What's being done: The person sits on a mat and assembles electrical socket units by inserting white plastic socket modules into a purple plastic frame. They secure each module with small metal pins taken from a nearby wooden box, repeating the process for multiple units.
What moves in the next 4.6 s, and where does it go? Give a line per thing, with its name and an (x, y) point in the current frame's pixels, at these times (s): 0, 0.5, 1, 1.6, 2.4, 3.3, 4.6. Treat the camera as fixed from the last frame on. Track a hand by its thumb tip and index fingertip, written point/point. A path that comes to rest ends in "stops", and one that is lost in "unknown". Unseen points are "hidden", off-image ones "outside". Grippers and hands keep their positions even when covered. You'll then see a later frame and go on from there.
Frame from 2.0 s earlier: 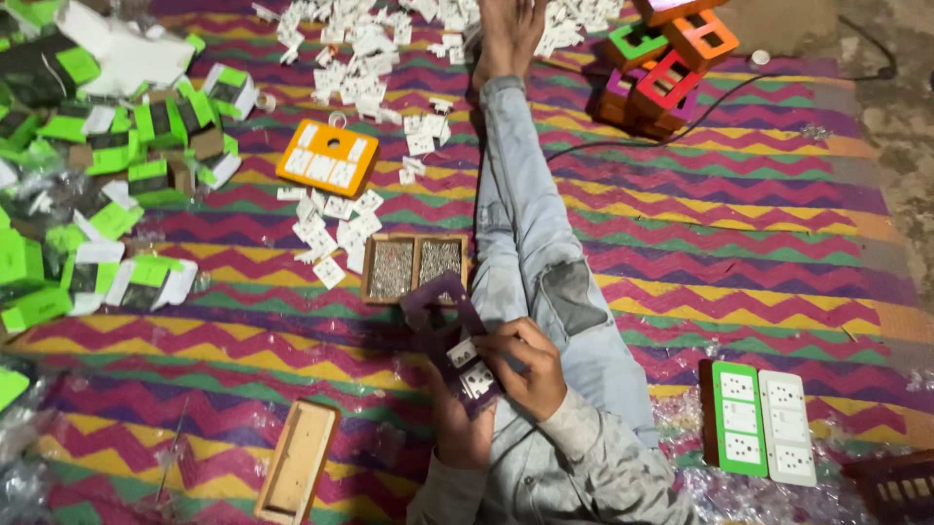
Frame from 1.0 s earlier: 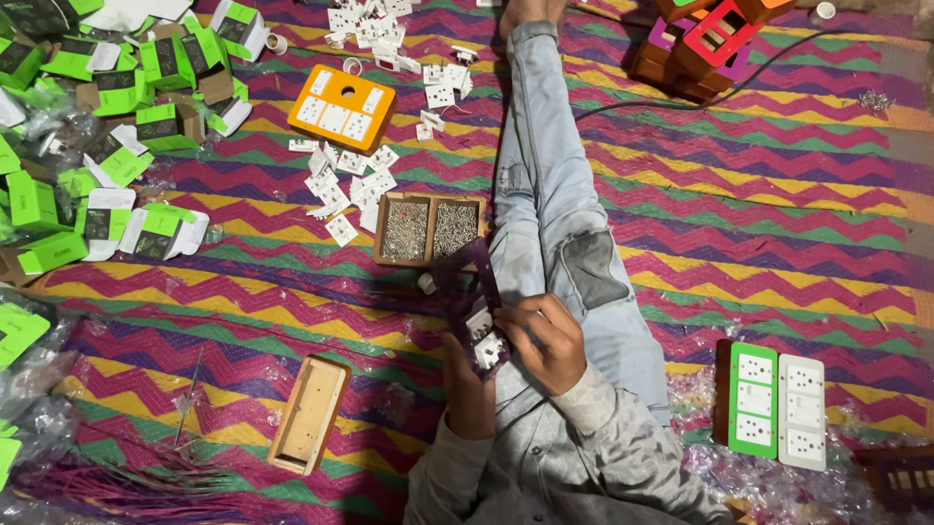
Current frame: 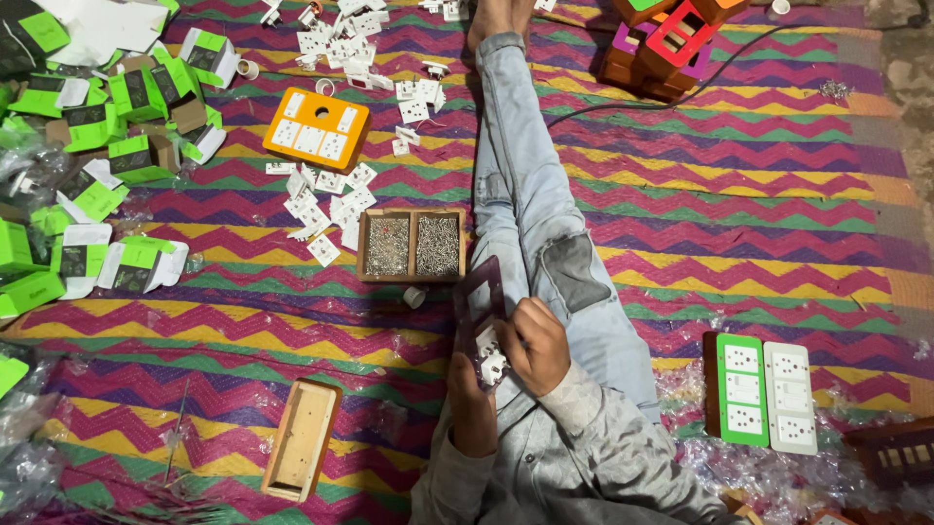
purple plastic socket frame: (483, 321) (456, 319) (450, 316) (456, 312) (465, 311) (440, 325) (387, 341)
left hand: (460, 355)/(482, 324) (425, 341)/(462, 313) (422, 346)/(457, 318) (467, 349)/(469, 327) (500, 363)/(458, 330) (450, 343)/(435, 316) (406, 356)/(399, 341)
right hand: (500, 324)/(516, 332) (487, 339)/(480, 315) (488, 342)/(489, 311) (485, 339)/(497, 321) (488, 336)/(498, 324) (468, 355)/(459, 315) (442, 269)/(447, 269)

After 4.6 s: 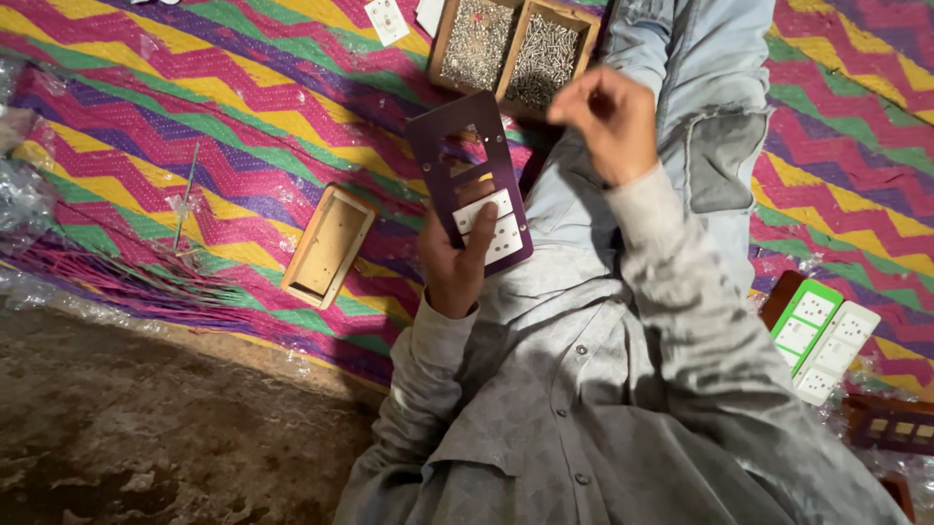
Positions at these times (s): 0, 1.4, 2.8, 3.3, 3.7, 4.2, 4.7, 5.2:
purple plastic socket frame: (468, 182) (488, 174) (593, 249) (511, 178) (432, 181) (437, 187) (456, 188) (542, 184)
left hand: (489, 210)/(482, 187) (511, 202)/(474, 160) (581, 276)/(586, 223) (509, 229)/(476, 177) (403, 204)/(441, 167) (406, 208)/(440, 168) (417, 200)/(464, 168) (503, 191)/(566, 186)
right hand: (555, 105)/(563, 108) (528, 206)/(525, 188) (620, 205)/(615, 207) (562, 20)/(546, 36) (471, 68)/(468, 68) (454, 79)/(474, 64) (483, 49)/(494, 39) (609, 196)/(616, 176)

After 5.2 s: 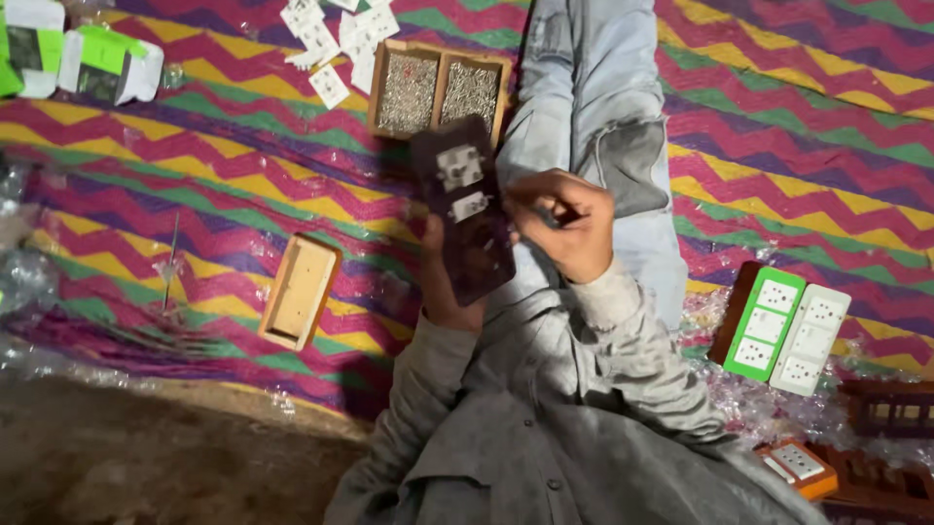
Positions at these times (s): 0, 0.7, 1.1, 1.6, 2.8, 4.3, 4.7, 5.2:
purple plastic socket frame: (464, 209) (485, 210) (485, 210) (479, 210) (478, 211) (527, 213) (541, 221) (549, 235)
left hand: (427, 219)/(489, 207) (442, 216)/(492, 195) (443, 218)/(489, 190) (434, 217)/(491, 192) (430, 220)/(483, 189) (504, 238)/(487, 218) (524, 251)/(516, 232) (523, 238)/(529, 236)
right hand: (516, 211)/(518, 192) (519, 209)/(520, 191) (520, 209)/(519, 189) (510, 232)/(516, 208) (502, 250)/(516, 218) (570, 207)/(589, 169) (580, 199)/(598, 156) (588, 227)/(599, 183)

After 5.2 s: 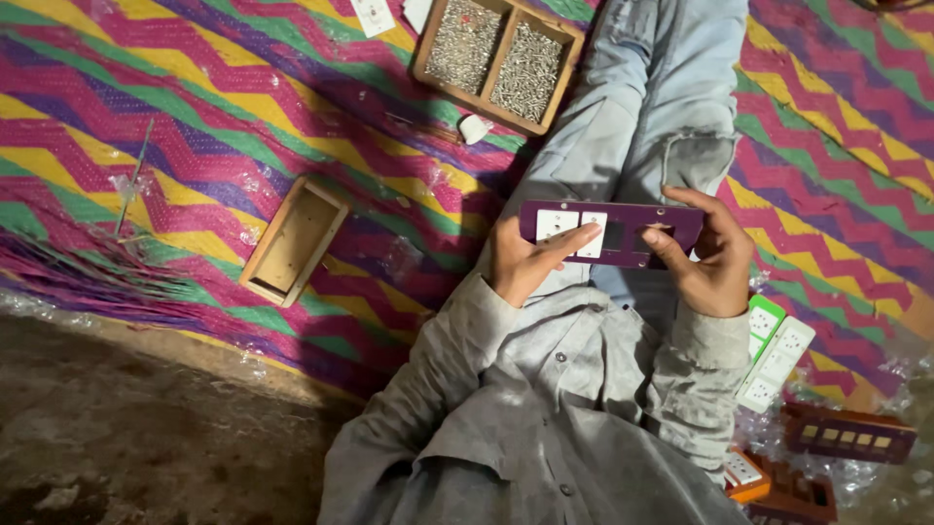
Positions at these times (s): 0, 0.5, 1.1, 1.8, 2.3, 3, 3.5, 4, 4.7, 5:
purple plastic socket frame: (609, 233) (585, 220) (602, 219) (604, 209) (606, 202) (657, 218) (660, 218) (657, 219) (664, 219) (653, 223)
white plastic switch module: hidden hidden outside (559, 128) (717, 266) (721, 258) (714, 254) (735, 249) (707, 228) (699, 229)
left hand: (587, 233)/(588, 231) (592, 224)/(562, 227) (572, 204)/(550, 195) (556, 198)/(538, 181) (587, 215)/(557, 179) (642, 229)/(631, 218) (644, 230)/(637, 220) (643, 232)/(634, 223) (642, 234)/(636, 220) (633, 228)/(619, 209)
right hand: (649, 233)/(670, 191) (511, 132)/(521, 80) outside (401, 154)/(372, 119) (688, 260)/(710, 231) (669, 259)/(696, 251) (662, 259)/(691, 246) (684, 258)/(711, 225) (698, 236)/(723, 226) (609, 170)/(616, 143)

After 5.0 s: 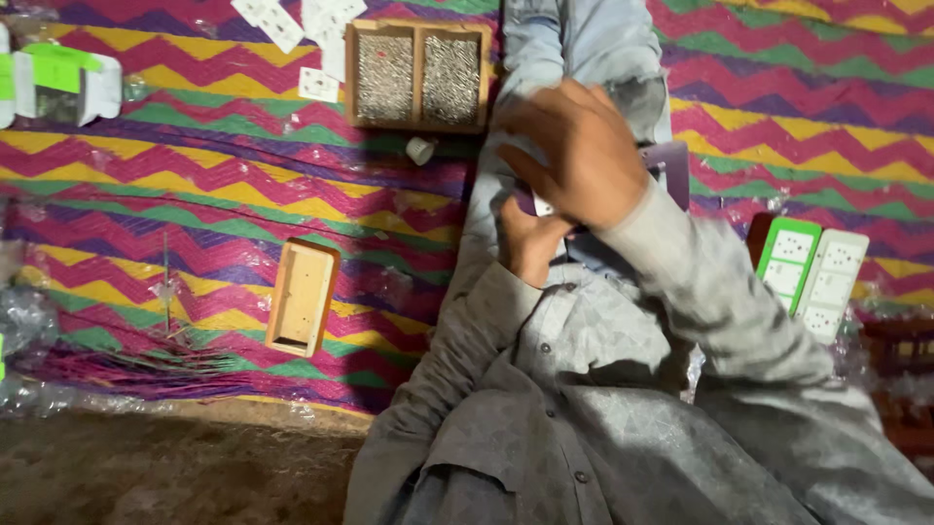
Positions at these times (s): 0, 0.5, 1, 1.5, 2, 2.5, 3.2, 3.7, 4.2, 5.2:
purple plastic socket frame: (606, 187) (604, 185) (600, 199) (605, 192) (606, 198) (605, 194) (632, 191) (617, 199) (428, 199) (313, 229)
white plastic switch module: (616, 191) (613, 194) (611, 198) (621, 198) (620, 200) (618, 203) (626, 194) (615, 204) (515, 213) (324, 229)
two-compartment wooden box of metal pins: (417, 76) (417, 76) (417, 76) (417, 76) (417, 76) (417, 76) (417, 76) (417, 76) (417, 76) (418, 107)
left hand: (586, 198)/(568, 183) (575, 194)/(554, 195) (595, 203)/(585, 194) (607, 200)/(593, 188) (607, 203)/(592, 192) (603, 210)/(582, 201) (624, 233)/(618, 177) (619, 234)/(603, 180) (425, 220)/(429, 192) (303, 253)/(335, 203)
right hand: (515, 159)/(511, 132) (454, 96)/(453, 94) (495, 51)/(486, 42) (640, 198)/(653, 185) (613, 192)/(632, 177) (614, 188)/(642, 157) (697, 178)/(671, 188) (682, 182)/(657, 196) (427, 69)/(428, 61) (403, 155)/(403, 156)

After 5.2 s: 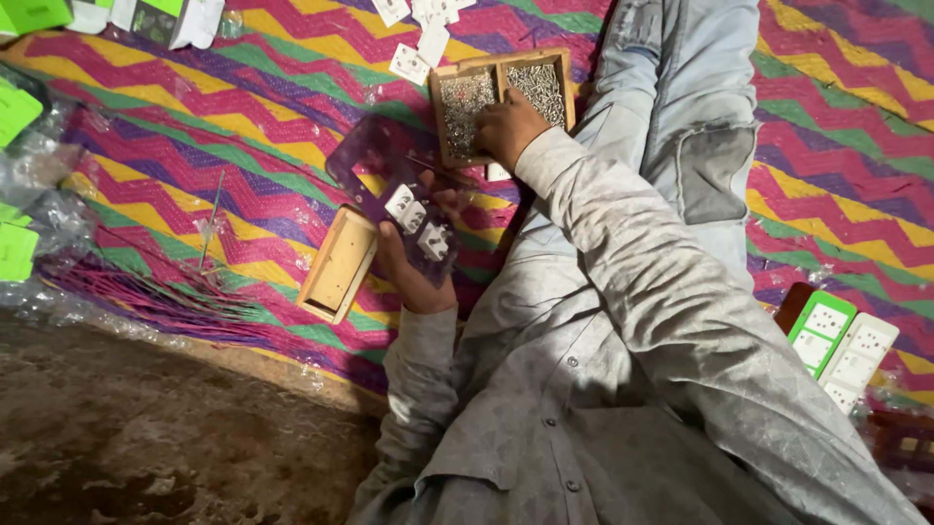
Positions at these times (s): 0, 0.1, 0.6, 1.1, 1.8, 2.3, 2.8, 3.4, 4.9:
purple plastic socket frame: (391, 200) (401, 200) (443, 203) (486, 205) (497, 208) (489, 205) stops
white plastic switch module: (401, 203) (410, 201) (447, 200) (490, 205) (501, 209) (495, 207) (496, 208) (483, 206) (481, 198)
left hand: (379, 221)/(415, 180) (387, 222)/(424, 180) (419, 223)/(453, 188) (458, 226)/(480, 210) (464, 225)/(497, 208) (451, 225)/(484, 204) (456, 222)/(494, 198) (443, 224)/(486, 193) (443, 214)/(485, 177)
right hand: (476, 149)/(474, 150) (473, 148)/(476, 144) (504, 145)/(514, 135) (531, 205)/(530, 192) (527, 210)/(534, 196) (526, 234)/(534, 202) (529, 221)/(530, 206) (529, 229)/(528, 195) (532, 229)/(536, 198)

